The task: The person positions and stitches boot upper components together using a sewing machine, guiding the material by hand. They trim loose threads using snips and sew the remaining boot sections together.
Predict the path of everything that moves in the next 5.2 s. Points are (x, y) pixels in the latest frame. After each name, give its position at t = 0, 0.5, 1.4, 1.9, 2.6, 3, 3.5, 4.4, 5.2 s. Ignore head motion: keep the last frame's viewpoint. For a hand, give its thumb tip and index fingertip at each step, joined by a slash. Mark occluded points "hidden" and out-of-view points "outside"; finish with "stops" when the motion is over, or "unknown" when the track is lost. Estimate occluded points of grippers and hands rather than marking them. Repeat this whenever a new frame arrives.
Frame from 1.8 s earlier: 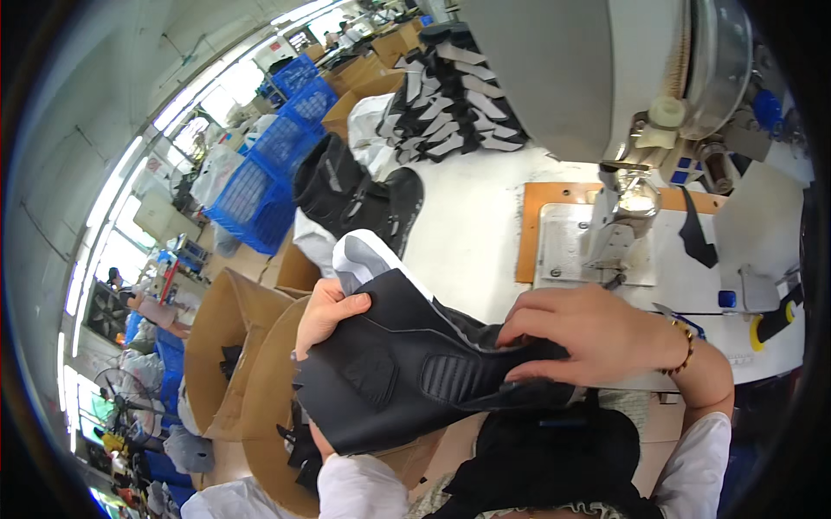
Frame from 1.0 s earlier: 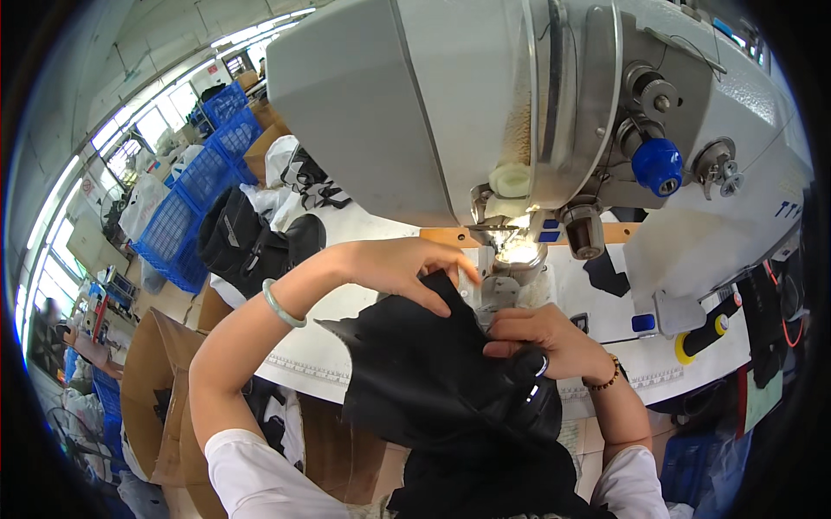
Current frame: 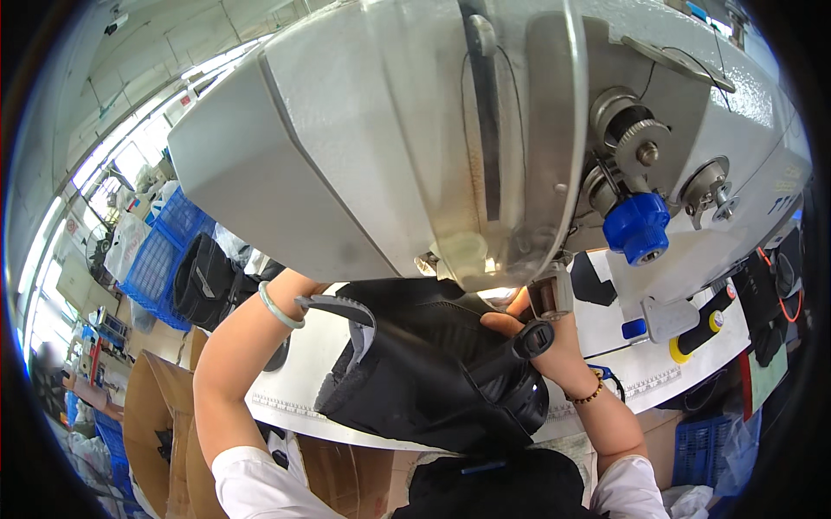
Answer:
black boot upper: (428, 363) (430, 365) (423, 358) (418, 350) (446, 355) (444, 353) (447, 368) (426, 352) (414, 345)
left hand: (398, 223)/(396, 201) (387, 220)/(387, 206) (319, 193)/(322, 189) (531, 376)/(524, 318) (458, 411)/(414, 394) (418, 397)/(373, 352) (375, 367)/(350, 308) (347, 302)/(362, 283) (375, 234)/(392, 233)
right hand: (490, 321)/(514, 321) (498, 320)/(513, 317) (495, 322)/(505, 315) (534, 315)/(517, 311) (509, 332)/(508, 344) (502, 335)/(495, 348) (492, 344)/(487, 355) (479, 349)/(475, 342) (478, 324)/(475, 326)

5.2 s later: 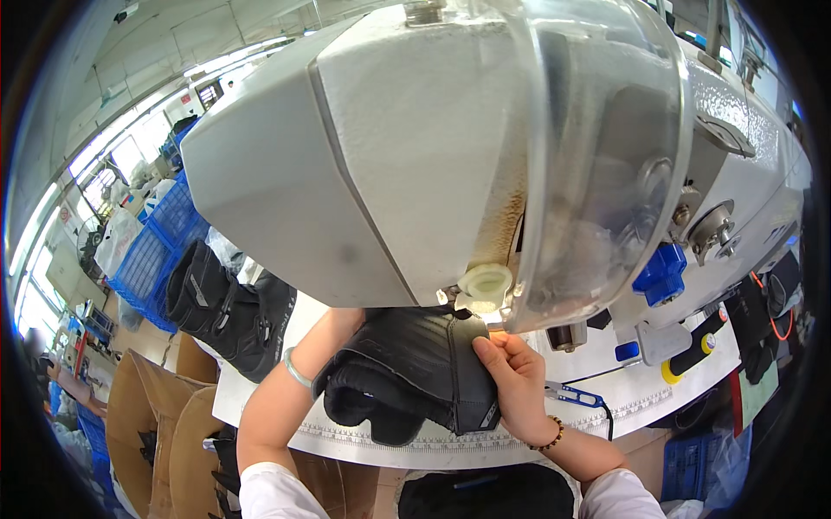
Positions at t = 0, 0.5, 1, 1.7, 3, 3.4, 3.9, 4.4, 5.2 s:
black boot upper: (413, 366) (410, 355) (395, 344) (400, 340) (379, 331) (371, 334) (400, 329) (433, 322) (437, 326)
left hand: (378, 253)/(394, 252) (435, 427)/(454, 394) (443, 375)/(460, 342) (452, 370)/(468, 348) (460, 346)/(473, 339) (462, 355)/(476, 345) (458, 359)/(467, 342) (432, 347)/(438, 341) (445, 323)/(460, 322)
right hand: (478, 347)/(474, 348) (484, 361)/(473, 354) (485, 358)/(474, 366) (514, 364)/(513, 346) (509, 303)/(498, 292) (479, 282)/(476, 270) (506, 270)/(491, 267) (513, 292)/(513, 280) (513, 302)/(520, 291)

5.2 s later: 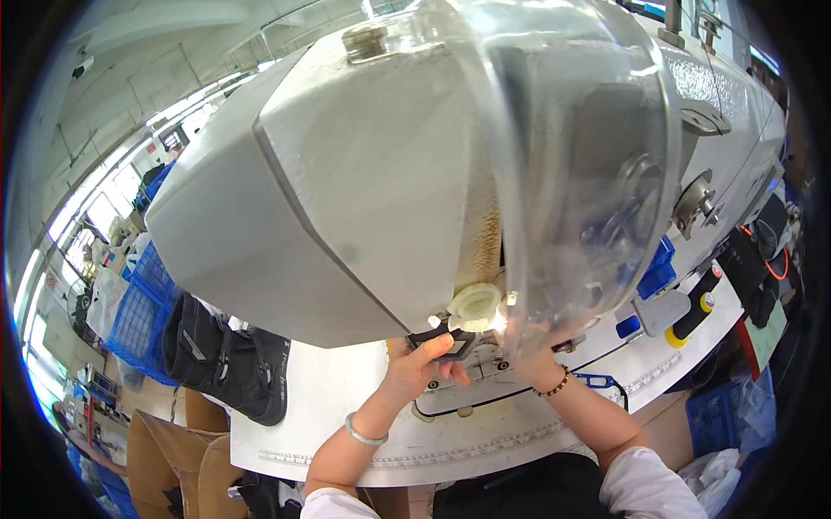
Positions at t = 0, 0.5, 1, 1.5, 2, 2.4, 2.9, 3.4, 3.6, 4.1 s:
black boot upper: (435, 341) (435, 334) (435, 334) (443, 339) (443, 337) (437, 333) (428, 331) (419, 340) stops
left hand: (442, 337)/(457, 332) (444, 333)/(451, 341) (443, 334)/(449, 337) (435, 323)/(449, 331) (430, 319)/(443, 326) (429, 318)/(444, 330) (406, 299)/(427, 292) (402, 322)/(407, 309) (405, 331)/(410, 319) (421, 326)/(430, 321)
right hand: (505, 302)/(510, 290) (509, 299)/(507, 288) (513, 296)/(504, 298) (480, 359)/(460, 348) (476, 353)/(463, 342) (478, 360)/(463, 337) (474, 355)/(462, 334) (473, 361)/(451, 343) (474, 365)/(454, 347) (476, 365)/(458, 347)

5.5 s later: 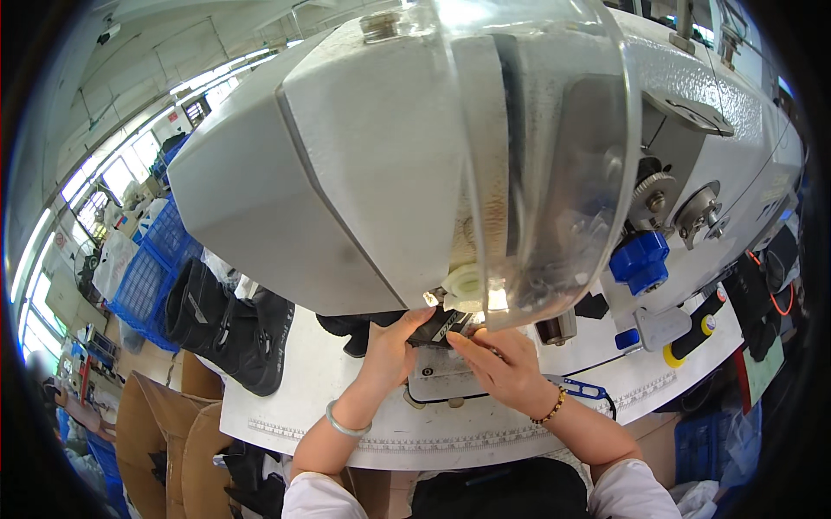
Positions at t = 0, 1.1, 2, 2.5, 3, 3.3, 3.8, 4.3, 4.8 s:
black boot upper: (383, 326) (381, 356) (386, 366) (382, 361) (379, 360) (373, 362) (374, 356) (375, 347) (378, 348)
left hand: (424, 313)/(426, 295) (425, 356)/(421, 309) (446, 350)/(439, 332) (435, 360)/(440, 337) (433, 358)/(437, 331) (429, 356)/(439, 327) (433, 337)/(441, 317) (428, 320)/(440, 313) (433, 320)/(442, 318)
right hand: (470, 353)/(453, 337) (471, 356)/(455, 342) (481, 363)/(481, 359) (464, 347)/(455, 358) (466, 346)/(453, 350) (465, 351)/(453, 348) (465, 340)/(454, 348) (462, 344)/(453, 344) (449, 340)/(442, 348)

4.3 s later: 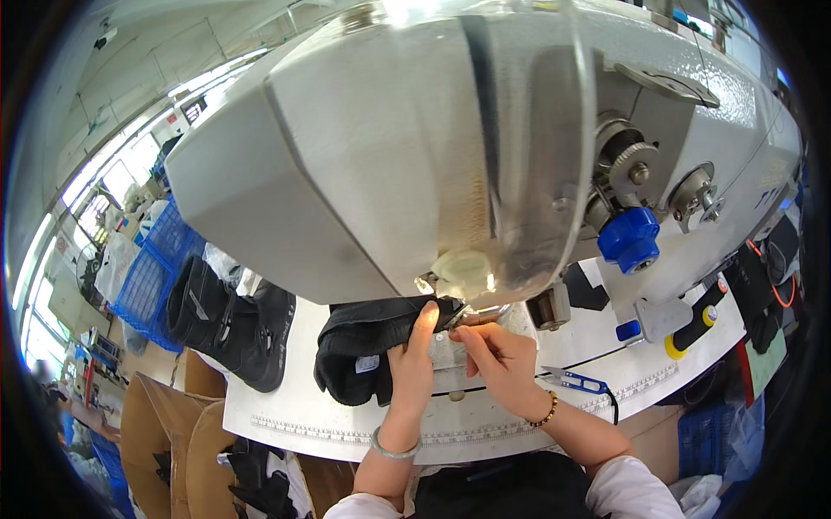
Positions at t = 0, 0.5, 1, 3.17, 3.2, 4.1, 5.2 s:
black boot upper: (374, 340) (377, 341) (379, 342) (413, 401) stops
blue thread snips: (575, 380) (575, 380) (575, 380) (575, 380) (575, 380) (510, 337) (512, 337)
left hand: (426, 312)/(438, 305) (431, 312)/(440, 310) (434, 317)/(440, 308) (456, 349)/(441, 321) (453, 351)/(438, 320) (435, 340)/(428, 317) (438, 337)/(431, 310)
right hand: (460, 336)/(452, 336) (448, 331)/(441, 341) (443, 329)/(438, 338) (494, 378)/(494, 370) (514, 375)/(515, 362) (517, 351)/(517, 327) (522, 352)/(527, 340)

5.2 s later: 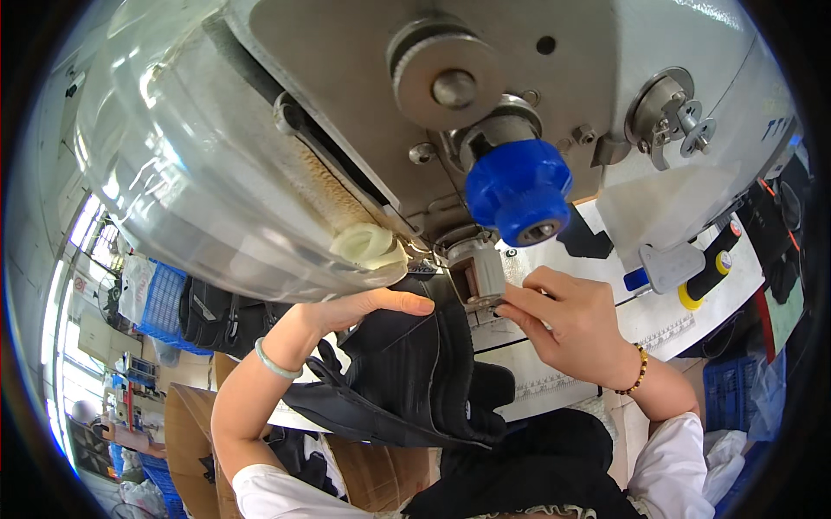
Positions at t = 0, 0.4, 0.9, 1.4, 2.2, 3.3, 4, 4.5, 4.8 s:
blue thread snips: (493, 301) (492, 300) (497, 295) (514, 273) (515, 292) hidden hidden hidden hidden
left hand: (424, 305)/(417, 277) (426, 304)/(422, 274) (429, 310)/(427, 277) (447, 304)/(434, 282) (452, 304)/(425, 255) (422, 299)/(439, 270) (435, 297)/(412, 282) (431, 301)/(427, 269) (431, 289)/(432, 274)
right hand: (509, 315)/(513, 302) (501, 315)/(495, 290) (508, 314)/(494, 295) (517, 288)/(479, 277) (516, 299)/(488, 277) (504, 296)/(482, 279) (511, 296)/(494, 277) (507, 283)/(479, 272) (509, 284)/(477, 273)

